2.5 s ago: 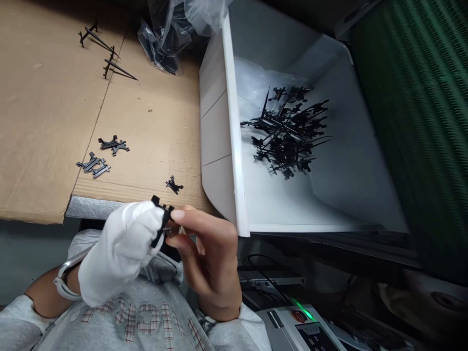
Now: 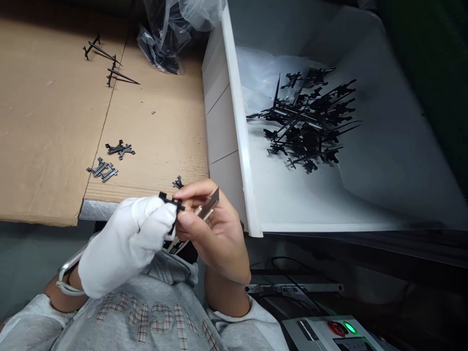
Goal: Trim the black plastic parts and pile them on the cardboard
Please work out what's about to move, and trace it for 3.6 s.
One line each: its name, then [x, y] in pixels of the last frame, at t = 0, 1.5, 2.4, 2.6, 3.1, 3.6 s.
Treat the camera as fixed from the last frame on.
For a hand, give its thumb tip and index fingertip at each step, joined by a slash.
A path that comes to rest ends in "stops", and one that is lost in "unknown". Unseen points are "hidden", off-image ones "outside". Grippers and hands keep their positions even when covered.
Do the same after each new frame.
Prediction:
small black plastic part: [178, 182] [153, 194] [166, 217] [166, 220] stops
metal trimming knife: [203, 212] [196, 211] [176, 230] [177, 230] [180, 233] [181, 230]
left hand: [164, 207]/[168, 237] [152, 177]/[144, 207] [165, 201]/[164, 228] [163, 208]/[174, 229] [162, 205]/[169, 233] [160, 202]/[177, 224]
right hand: [169, 212]/[172, 199] [184, 210]/[162, 178] [160, 233]/[163, 186] [167, 232]/[163, 192] [164, 237]/[163, 197] [169, 233]/[160, 196]

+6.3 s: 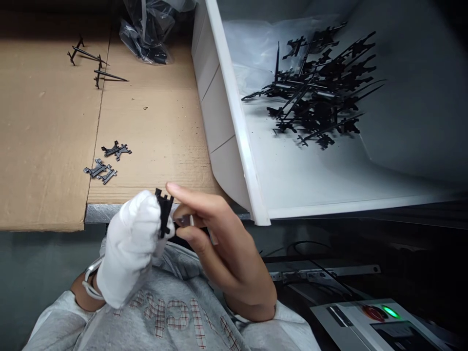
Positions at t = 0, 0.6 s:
metal trimming knife: [186, 221] [199, 210]
right hand: [170, 233]/[161, 190] [165, 220]/[169, 209]

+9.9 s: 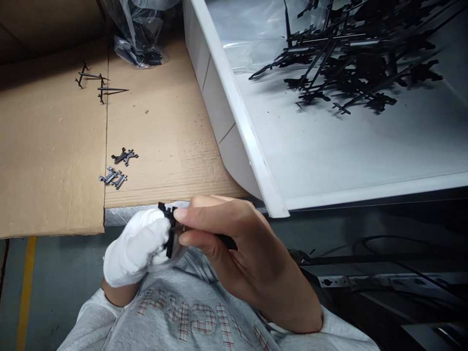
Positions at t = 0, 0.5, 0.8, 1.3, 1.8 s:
metal trimming knife: [192, 230] [192, 228] [193, 224] [191, 212] [183, 211]
right hand: [178, 230]/[166, 241] [182, 229]/[163, 237] [175, 230]/[175, 231] [166, 224]/[181, 214] [155, 205]/[179, 210]

